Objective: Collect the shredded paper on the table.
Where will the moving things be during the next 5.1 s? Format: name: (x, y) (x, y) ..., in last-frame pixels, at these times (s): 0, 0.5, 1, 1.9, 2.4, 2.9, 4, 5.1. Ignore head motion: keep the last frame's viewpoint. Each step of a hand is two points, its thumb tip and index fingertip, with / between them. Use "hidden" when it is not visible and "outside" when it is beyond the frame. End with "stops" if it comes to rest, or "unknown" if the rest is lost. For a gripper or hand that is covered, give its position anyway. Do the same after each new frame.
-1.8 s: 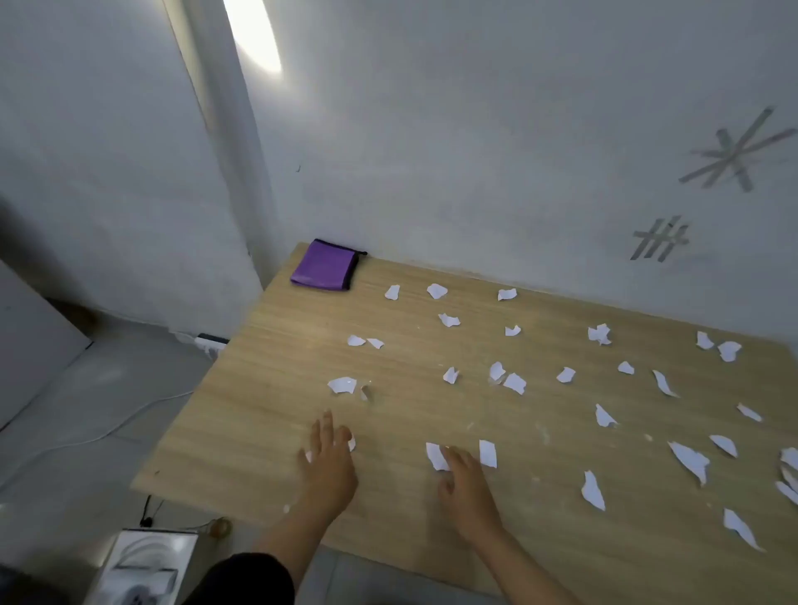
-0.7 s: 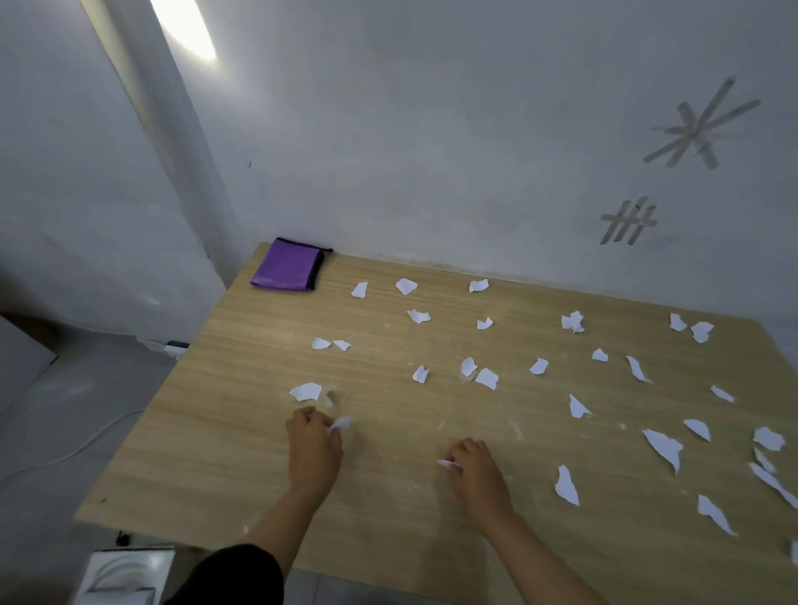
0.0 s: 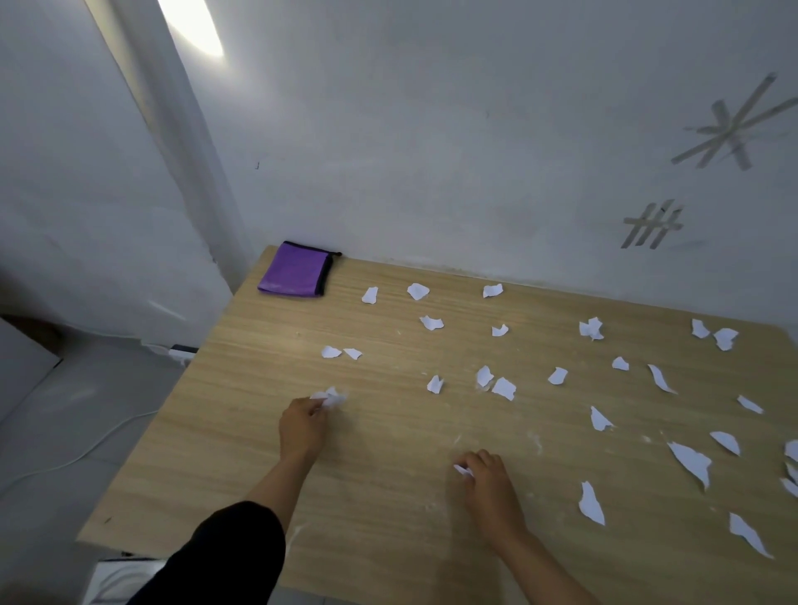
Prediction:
white paper scrap: (463, 470) (464, 471) (540, 481) hidden hidden hidden hidden hidden
white paper scrap: (328, 397) (347, 416) (467, 466) hidden hidden hidden hidden hidden
white paper scrap: (435, 384) (435, 384) (435, 384) (435, 384) (434, 385) (433, 388) (447, 387) (467, 403)
white paper scrap: (504, 388) (504, 388) (504, 388) (504, 388) (504, 388) (480, 378) (483, 380) (504, 396)
left hand: (326, 405)/(330, 404) (343, 420)/(338, 400) (458, 467)/(457, 470) (497, 479)/(495, 476) (444, 387)/(438, 373) (440, 383)/(437, 386) (453, 384)/(451, 384) (469, 402)/(470, 398)
right hand: (467, 481)/(457, 475) (468, 477)/(456, 471) (539, 481)/(536, 479) (548, 484)/(536, 479) (533, 404)/(516, 403) (489, 380)/(488, 367) (490, 374)/(489, 375) (510, 393)/(505, 389)

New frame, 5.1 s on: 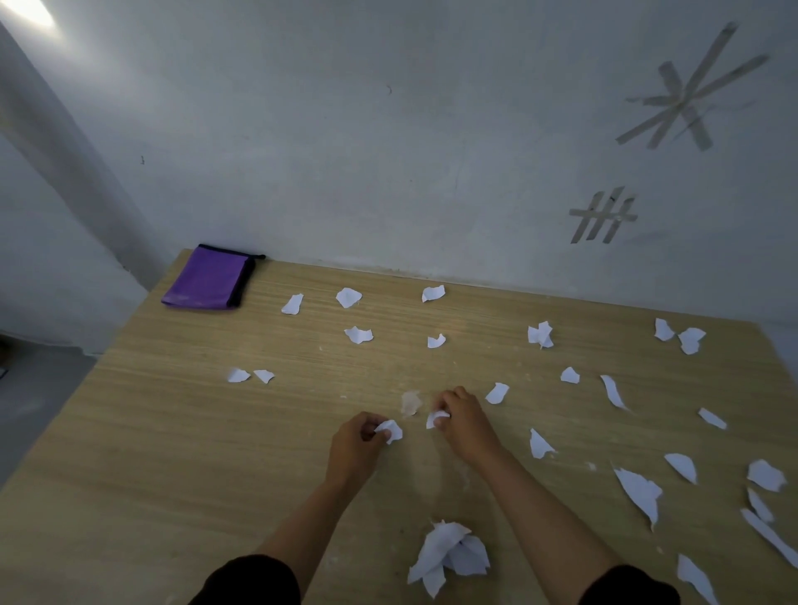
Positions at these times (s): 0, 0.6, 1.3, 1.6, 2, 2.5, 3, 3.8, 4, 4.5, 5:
bunch of white paper scraps: (448, 555) (448, 555) (448, 555) (448, 555) (462, 554) stops
white paper scrap: (390, 430) (398, 427) (429, 460) (446, 519) hidden hidden hidden hidden hidden hidden hidden
white paper scrap: (497, 393) (496, 391) (537, 456) (517, 492) hidden hidden hidden hidden hidden hidden hidden
white paper scrap: (641, 493) (641, 493) (641, 493) (641, 493) (641, 493) (641, 493) (642, 494) (649, 478) (694, 502) (655, 497) (651, 467)
white paper scrap: (682, 467) (682, 467) (682, 467) (682, 467) (682, 467) (682, 467) (682, 467) (682, 467) (690, 471) (673, 466) (656, 450)
long white paper scrap: (769, 535) (769, 535) (769, 535) (769, 535) (769, 535) (769, 535) (769, 535) (748, 523) (726, 518) hidden hidden
white paper scrap: (759, 505) (759, 505) (759, 505) (759, 505) (759, 505) (759, 505) (759, 505) (759, 505) (747, 503) (752, 486) hidden
white paper scrap: (766, 474) (766, 474) (766, 474) (766, 474) (766, 474) (766, 474) (766, 474) (766, 474) (766, 474) (766, 473) (724, 476)
left hand: (387, 432)/(389, 427) (393, 427)/(394, 424) (424, 456)/(420, 458) (438, 504)/(437, 516) (439, 535)/(437, 508) (522, 505)/(527, 486) (649, 538)/(667, 519) (667, 480)/(678, 459) (695, 473)/(718, 474) (677, 489)/(692, 467) (672, 450)/(668, 445)
right hand: (439, 417)/(434, 413) (496, 392)/(496, 379) (540, 456)/(546, 447) (511, 483)/(514, 487) (483, 545)/(485, 535) (672, 577)/(674, 556) (738, 589)/(735, 590) (771, 538)/(777, 501) (745, 520)/(742, 517) (778, 489)/(781, 481) (750, 476)/(744, 476)

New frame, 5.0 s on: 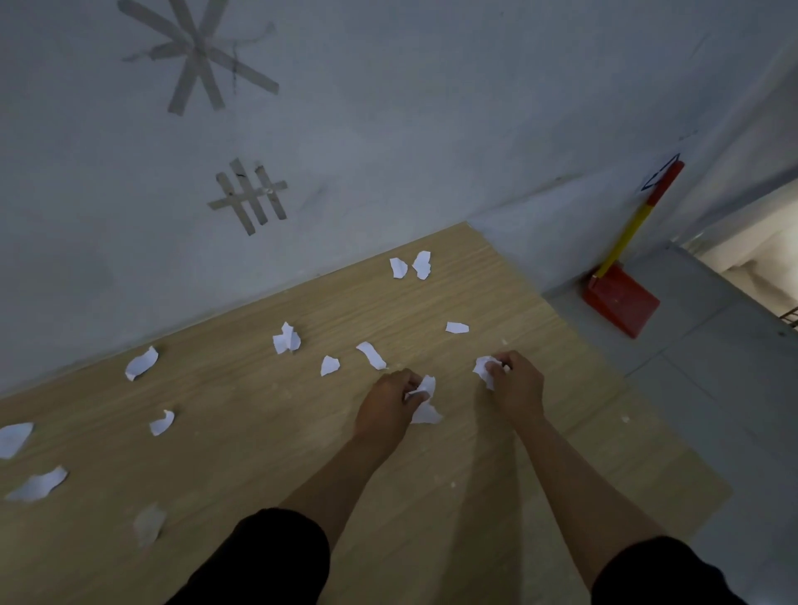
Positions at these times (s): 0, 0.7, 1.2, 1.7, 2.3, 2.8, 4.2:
white paper scrap: (424, 409) (253, 544) hidden hidden hidden hidden hidden
white paper scrap: (486, 369) (311, 550) hidden hidden hidden hidden hidden
white paper scrap: (372, 355) (372, 355) (372, 355) (372, 355) (372, 355) (356, 363) hidden
left hand: (425, 388)/(423, 383) (258, 545)/(251, 553) outside (308, 451)/(313, 441) (332, 372)/(336, 348) (313, 358)/(317, 352) outside
right hand: (492, 364)/(491, 365) (311, 537)/(324, 575) (283, 598)/(285, 593) (411, 420)/(401, 403) (448, 341)/(441, 336) (357, 352)/(367, 343) (291, 588)/(285, 603)

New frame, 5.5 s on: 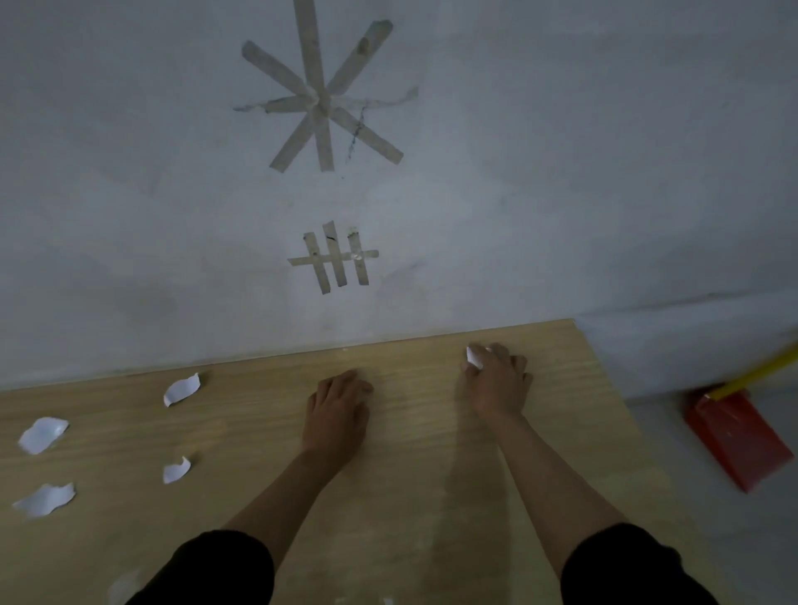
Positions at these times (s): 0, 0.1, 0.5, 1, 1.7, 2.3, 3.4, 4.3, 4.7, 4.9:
white paper scrap: (474, 357) (470, 358) (429, 396) (326, 453) (292, 468) outside hidden hidden hidden hidden
white paper scrap: (176, 470) (176, 470) (176, 470) (180, 445) hidden hidden hidden hidden hidden hidden
white paper scrap: (182, 389) (182, 389) (182, 389) (182, 389) (203, 426) hidden hidden hidden hidden hidden
white paper scrap: (45, 500) (45, 500) (45, 500) (45, 500) (45, 500) (45, 500) (25, 498) (38, 451) hidden hidden
white paper scrap: (42, 434) (42, 434) (42, 434) (42, 434) (42, 434) (42, 434) (42, 434) (31, 433) (22, 467) (36, 478)
left hand: (365, 407)/(368, 391) (366, 404)/(368, 391) (279, 459)/(278, 426) (173, 446)/(182, 434) (184, 443)/(191, 444) outside outside outside outside outside
right hand: (474, 364)/(470, 354) (483, 367)/(467, 354) (441, 405)/(421, 393) (337, 456)/(316, 450) (305, 471)/(280, 468) outside (18, 531)/(16, 484) (23, 451)/(32, 442) (32, 449)/(28, 450) (46, 459)/(41, 460)

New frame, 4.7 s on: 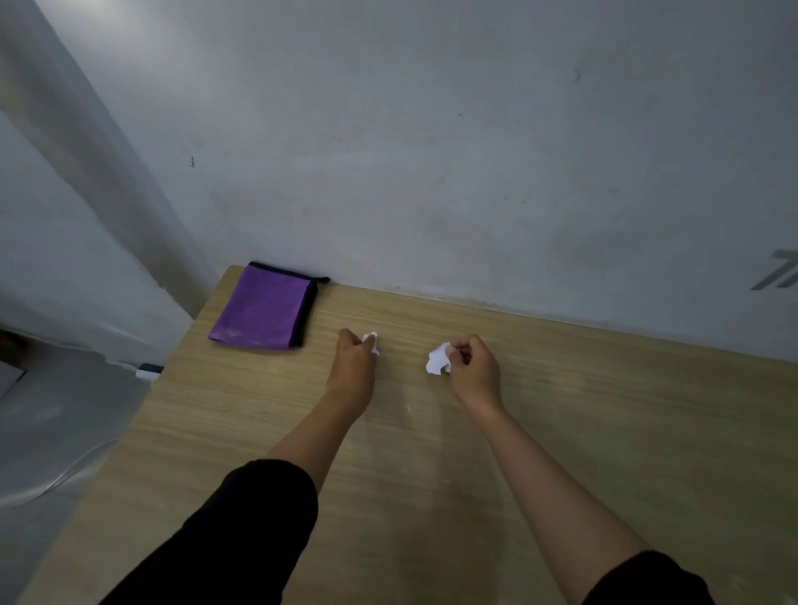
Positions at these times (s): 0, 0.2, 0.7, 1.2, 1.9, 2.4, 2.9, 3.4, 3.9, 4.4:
white paper scrap: (439, 359) (451, 372) (464, 380) (563, 481) hidden hidden hidden hidden hidden hidden
white paper scrap: (372, 342) (373, 343) (380, 369) (510, 474) hidden hidden hidden hidden hidden hidden
left hand: (368, 352)/(371, 336) (365, 355)/(372, 335) (388, 357)/(389, 354) (517, 475)/(518, 470) outside outside outside outside outside outside
right hand: (453, 348)/(448, 347) (464, 359)/(461, 359) (475, 368)/(472, 366) (571, 467)/(572, 462) outside outside outside outside outside outside

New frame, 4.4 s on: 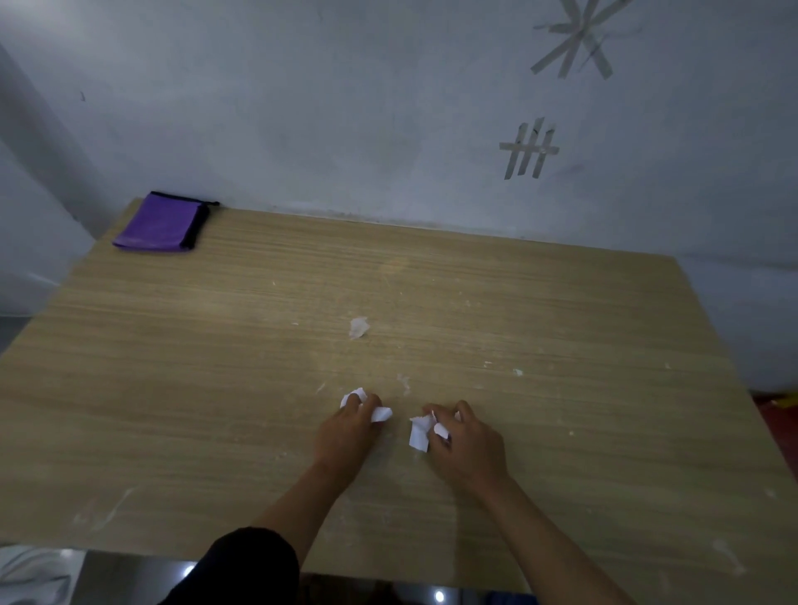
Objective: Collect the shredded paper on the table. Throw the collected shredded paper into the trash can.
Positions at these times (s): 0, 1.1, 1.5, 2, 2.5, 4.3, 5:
bunch of white paper scraps: (430, 428) (359, 405) (360, 404) (433, 414) (567, 557) outside outside
bunch of white paper scraps: (362, 403) (298, 397) (281, 397) (311, 414) (504, 538) hidden hidden
left hand: (389, 412)/(376, 409) (300, 400)/(303, 394) (281, 401)/(286, 397) (316, 411)/(322, 421) (509, 537)/(515, 549) outside outside
right hand: (432, 428)/(426, 407) (356, 401)/(349, 386) (351, 406)/(355, 403) (416, 411)/(413, 428) (571, 563)/(560, 571) outside outside

